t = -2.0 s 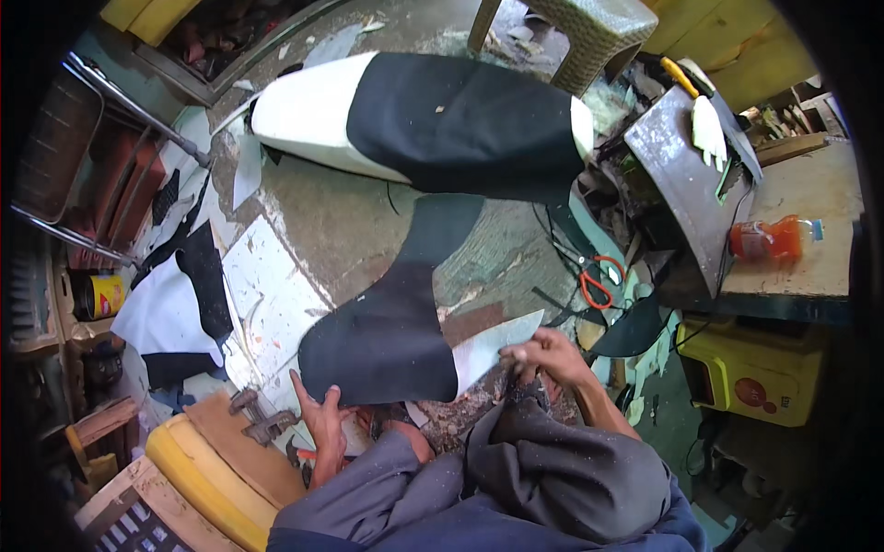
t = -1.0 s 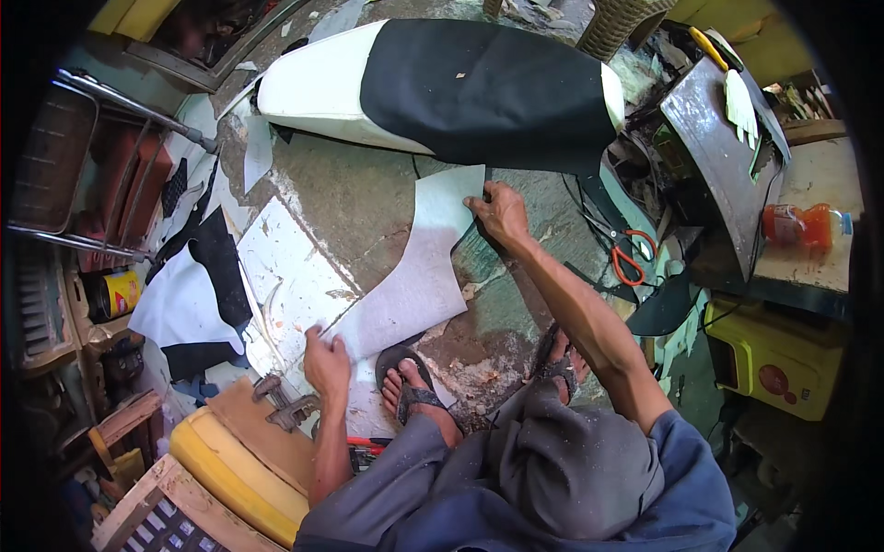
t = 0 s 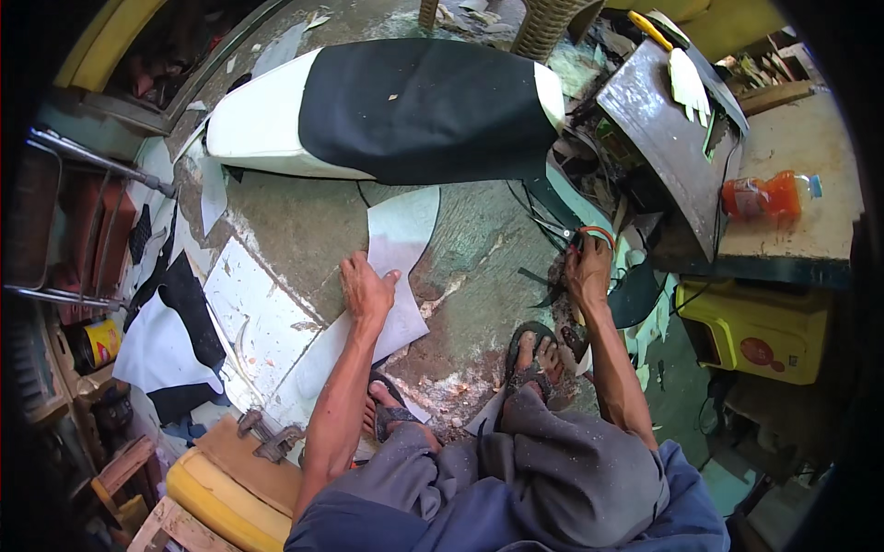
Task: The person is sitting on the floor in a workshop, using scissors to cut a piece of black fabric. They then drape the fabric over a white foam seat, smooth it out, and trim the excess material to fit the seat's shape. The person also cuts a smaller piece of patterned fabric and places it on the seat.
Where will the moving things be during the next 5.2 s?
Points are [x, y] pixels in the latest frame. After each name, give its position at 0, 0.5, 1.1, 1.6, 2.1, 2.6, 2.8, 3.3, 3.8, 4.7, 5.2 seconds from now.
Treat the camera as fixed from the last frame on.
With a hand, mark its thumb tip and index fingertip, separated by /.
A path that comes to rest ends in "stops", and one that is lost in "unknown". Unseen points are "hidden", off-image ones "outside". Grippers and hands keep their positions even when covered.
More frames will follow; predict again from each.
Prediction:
black vinyl panel with white backing: [394, 283] [392, 288] [387, 299] [361, 320] [353, 335] [342, 338] [352, 335] [350, 334] [365, 326] [360, 326] [352, 327]
orange-handled scissors: [577, 237] [570, 240] [491, 297] [419, 295] [413, 345] [414, 350] [408, 350] [408, 353] [406, 348] [412, 347] [411, 354]
left hand: [394, 275]/[363, 259] [390, 275]/[383, 273] [390, 287]/[387, 268] [354, 305]/[356, 285] [331, 313]/[327, 285] [335, 328]/[321, 293] [344, 329]/[330, 298] [347, 332]/[333, 303] [361, 328]/[342, 299] [319, 314]/[331, 286] [328, 314]/[324, 290]
right hand: [574, 252]/[583, 231] [580, 260]/[587, 235] [484, 313]/[495, 297] [414, 313]/[427, 300] [408, 362]/[433, 339] [420, 376]/[436, 329] [414, 374]/[425, 328] [410, 376]/[418, 331] [402, 379]/[428, 340] [412, 383]/[433, 343] [408, 382]/[425, 345]

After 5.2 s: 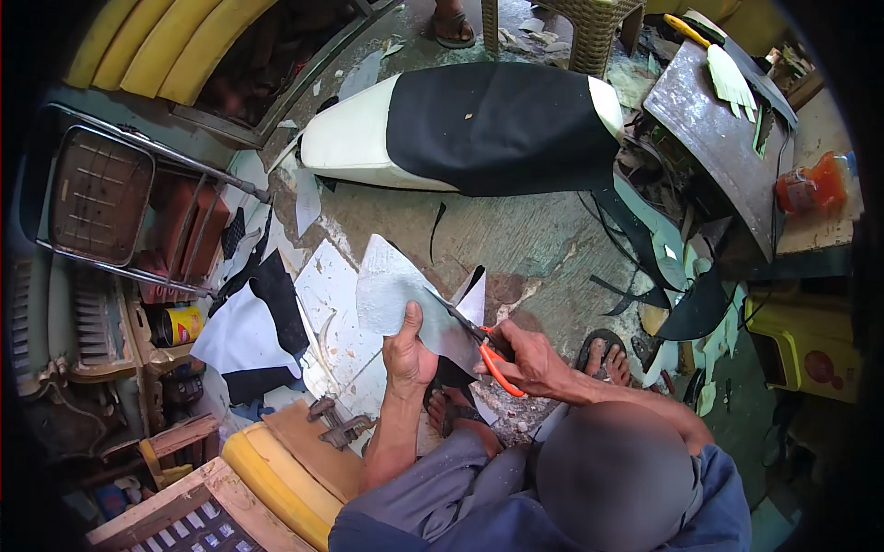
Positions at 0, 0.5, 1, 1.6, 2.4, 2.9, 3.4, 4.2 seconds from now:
black vinyl panel with white backing: [431, 317] [430, 315] [431, 318] [434, 317] [421, 331] [425, 335] [431, 338] [436, 338]
left hand: [410, 304]/[408, 284] [420, 307]/[412, 284] [416, 313]/[412, 291] [432, 322]/[416, 294] [371, 328]/[363, 289] [376, 319]/[373, 309] [383, 321]/[381, 314] [398, 336]/[395, 327]

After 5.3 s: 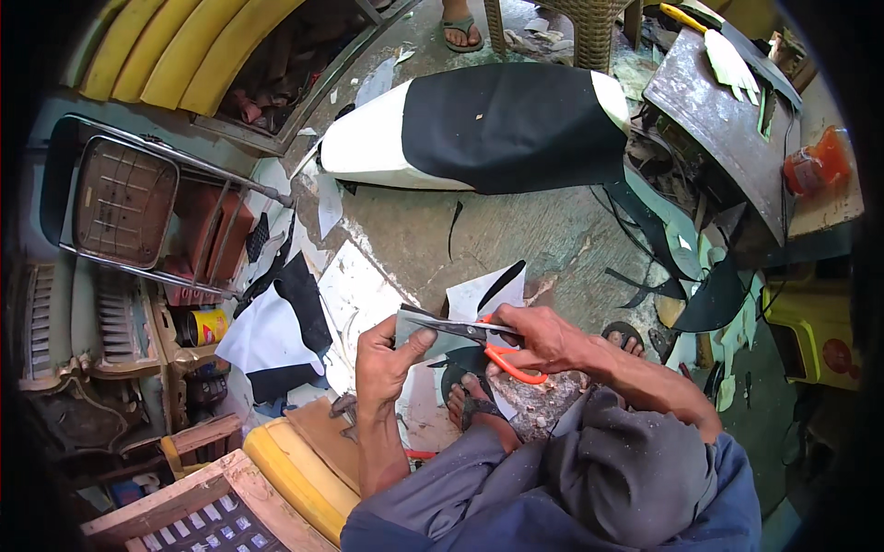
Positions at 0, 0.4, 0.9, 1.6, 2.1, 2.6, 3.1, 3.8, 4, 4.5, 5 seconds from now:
black vinyl panel with white backing: [467, 315] [468, 314] [472, 314] [469, 314] [471, 315] [465, 325] [440, 322] [382, 353] [360, 369] [348, 406] [379, 295]
orange-handled scissors: [483, 335] [484, 336] [487, 335] [487, 337] [489, 338] [529, 306] [632, 268] stops
white foam seat with black cover: [475, 128] [475, 128] [475, 128] [475, 128] [475, 128] [475, 128] [480, 128] [455, 249] [445, 238] stops
left hand: [433, 331]/[430, 324] [430, 328]/[431, 323] [438, 334]/[439, 327] [427, 329]/[430, 323] [437, 333]/[437, 328] [409, 329]/[412, 325] [337, 341]/[342, 334] [259, 389]/[260, 375] [241, 404]/[240, 391] [227, 451]/[224, 430] [301, 328]/[306, 292]
right hand: [493, 374]/[497, 326] [494, 377]/[490, 321] [493, 365]/[504, 331] [498, 379]/[509, 323] [499, 375]/[514, 333] [529, 316]/[544, 293] [627, 125]/[626, 128] [574, 386]/[575, 370] [481, 303]/[477, 301] [371, 344]/[323, 294] [352, 259]/[362, 249]

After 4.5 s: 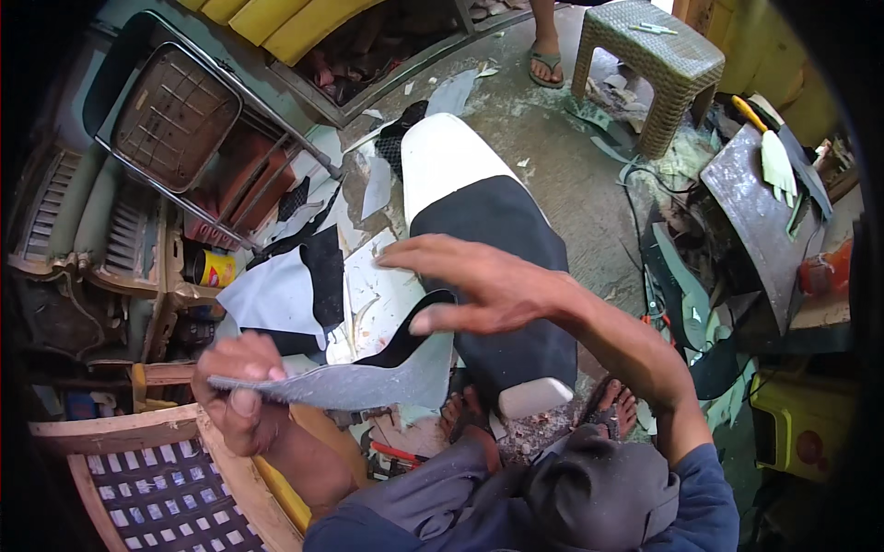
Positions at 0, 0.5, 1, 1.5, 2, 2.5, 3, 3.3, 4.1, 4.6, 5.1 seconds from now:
black vinyl panel with white backing: [387, 379] [432, 284] [429, 128] [411, 106] [444, 163] [437, 159] [450, 163] stops
left hand: [248, 394]/[249, 371] [347, 292]/[356, 260] [393, 232]/[417, 223] [300, 116]/[292, 120] [385, 269]/[381, 259] [363, 237]/[356, 229] [402, 288]/[395, 258] [394, 215]/[392, 217] [405, 193]/[405, 195] stops
right hand: [424, 325]/[389, 265] [430, 240]/[438, 235] [480, 52]/[467, 54] [507, 52]/[504, 59] [526, 159]/[521, 174] [533, 160]/[528, 174] [540, 177]/[536, 194] [525, 149]/[538, 157] [507, 152]/[520, 157] stops

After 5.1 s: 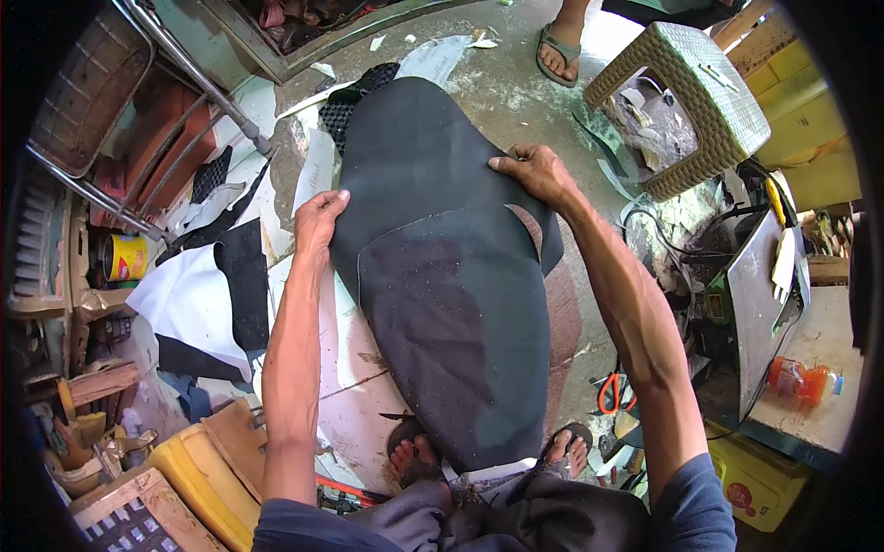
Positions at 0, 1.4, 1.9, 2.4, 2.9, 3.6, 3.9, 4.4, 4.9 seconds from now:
black vinyl panel with white backing: [418, 159] [431, 170] [438, 174] [422, 174] [409, 146] [372, 164] [363, 158] [397, 158] [420, 129]
white foam seat with black cover: [446, 280] [446, 280] [446, 280] [446, 280] [446, 280] [446, 280] [446, 280] [447, 307] [458, 264]
left hand: [345, 195]/[344, 196] [487, 270]/[502, 234] [510, 276]/[515, 255] [526, 278]/[518, 267] [481, 200]/[481, 176] [343, 187]/[350, 200] [333, 186]/[329, 197] [451, 276]/[450, 231] [455, 209]/[457, 169]
right hand: [492, 164]/[501, 168] [527, 251]/[533, 237] [550, 269]/[552, 262] [561, 328]/[562, 317] [559, 241]/[561, 224] [455, 196]/[482, 178] [454, 192]/[478, 175] [578, 332]/[569, 327] [553, 368]/[513, 374]

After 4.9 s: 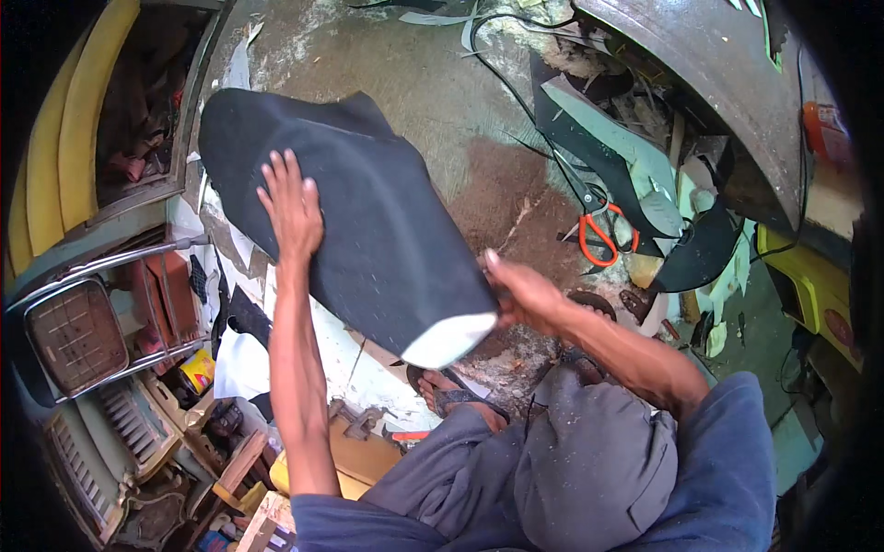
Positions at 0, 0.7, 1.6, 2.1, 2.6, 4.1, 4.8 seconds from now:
black vinyl panel with white backing: [262, 138] [237, 107] stops
white foam seat with black cover: [352, 214] [324, 164] stops
black patterned fabric scrap: hidden hidden [274, 311] [276, 310] [267, 291] [404, 341] [445, 318]
left hand: [308, 182]/[286, 153] [339, 321]/[309, 313] [243, 327]/[234, 317] [261, 291]/[266, 291] [235, 267]/[231, 264] [312, 393]/[296, 377] [396, 384]/[391, 373]
right hand: [490, 255]/[476, 273] [528, 280]/[526, 265] [584, 299]/[583, 286] [570, 312]/[573, 300] [573, 308]/[575, 294] [480, 361]/[456, 345] [498, 339]/[489, 310]

